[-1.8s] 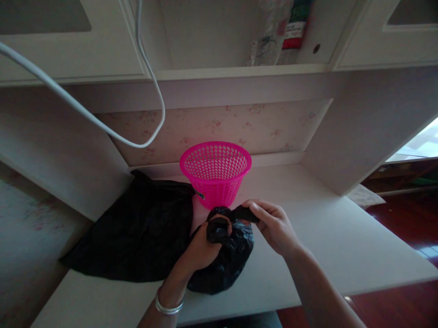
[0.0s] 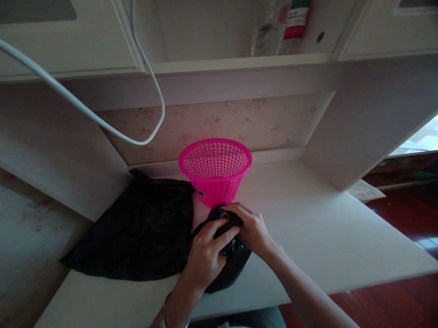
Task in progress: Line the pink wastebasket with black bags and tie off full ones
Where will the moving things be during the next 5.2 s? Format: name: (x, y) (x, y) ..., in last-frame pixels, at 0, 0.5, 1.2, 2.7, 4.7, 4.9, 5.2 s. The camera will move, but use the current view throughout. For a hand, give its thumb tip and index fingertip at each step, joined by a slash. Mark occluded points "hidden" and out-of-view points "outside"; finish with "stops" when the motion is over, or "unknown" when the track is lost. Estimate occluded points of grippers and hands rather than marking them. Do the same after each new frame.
filled black trash bag: (226, 257) (229, 250) (226, 240) (223, 248) hidden (307, 203) (309, 204)
left hand: (213, 246)/(239, 228) (212, 239)/(236, 230) (200, 272)/(219, 264) (230, 233)/(237, 233) (193, 259)/(194, 249) (187, 256)/(185, 243) (180, 259)/(181, 253)
right hand: (236, 222)/(220, 211) (236, 206)/(235, 203) (240, 182)/(241, 182) (228, 249)/(225, 206) unknown

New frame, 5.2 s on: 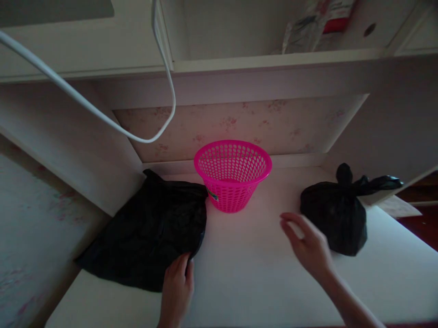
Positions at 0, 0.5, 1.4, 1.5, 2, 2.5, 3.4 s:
empty black trash bag: (154, 233) (156, 268) (195, 260) (197, 259) (195, 265) (188, 283) (201, 277)
left hand: (191, 262)/(192, 255) (200, 307)/(206, 307) unknown
right hand: (280, 222)/(283, 216) (209, 225)/(212, 215) (278, 216)/(273, 213) (263, 227)/(257, 226) (259, 245)/(256, 238) (252, 249)/(247, 238) (216, 264)/(215, 240)

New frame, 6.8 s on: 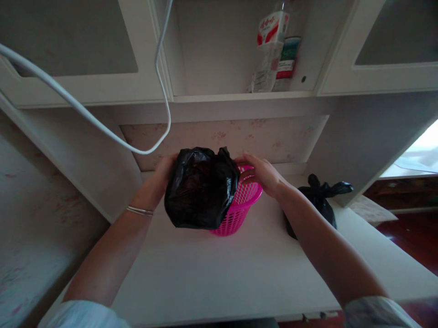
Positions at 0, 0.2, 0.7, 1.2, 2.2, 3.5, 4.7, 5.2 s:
empty black trash bag: (201, 189) (199, 187) (224, 162) (223, 184) (224, 186) (229, 206) (227, 192) (226, 202)
right hand: (243, 152)/(234, 159) (237, 149)/(240, 143) (255, 153)/(253, 140) (260, 185)/(257, 175) (263, 166)/(260, 163) (251, 173)/(252, 173) (254, 249)/(230, 205) (246, 235)/(252, 230)

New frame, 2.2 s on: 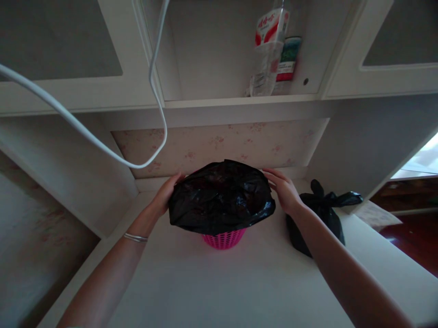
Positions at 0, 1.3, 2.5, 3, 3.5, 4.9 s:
empty black trash bag: (222, 197) (228, 219) (225, 206) (225, 215) (225, 219) (217, 212)
left hand: (183, 173)/(188, 179) (192, 190)/(188, 188) (236, 292)/(240, 235) (211, 258)/(214, 261) unknown
right hand: (264, 174)/(260, 170) (251, 180)/(252, 181) (259, 280)/(230, 221) (247, 254)/(255, 248) (253, 266)/(258, 253) (248, 254)/(235, 264)

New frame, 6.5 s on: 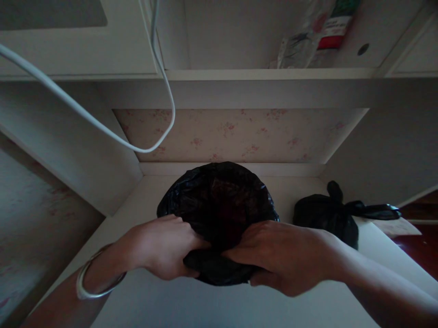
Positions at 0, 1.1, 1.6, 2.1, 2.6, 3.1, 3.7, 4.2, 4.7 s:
empty black trash bag: (219, 219) hidden hidden (218, 228) (216, 223) (206, 206) (207, 214) (204, 218) (207, 225)

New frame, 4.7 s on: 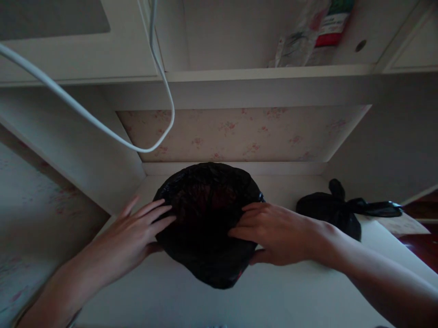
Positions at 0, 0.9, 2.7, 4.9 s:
empty black trash bag: (209, 221) (206, 210) (211, 214) (214, 220)
pink plastic wastebasket: (241, 272) hidden hidden (256, 277)
left hand: (159, 235)/(180, 222) (170, 242)/(184, 219) (186, 252)/(179, 257) unknown
right hand: (247, 261)/(233, 242) (263, 245)/(241, 198) (243, 245)/(243, 244) (258, 270)/(257, 248)

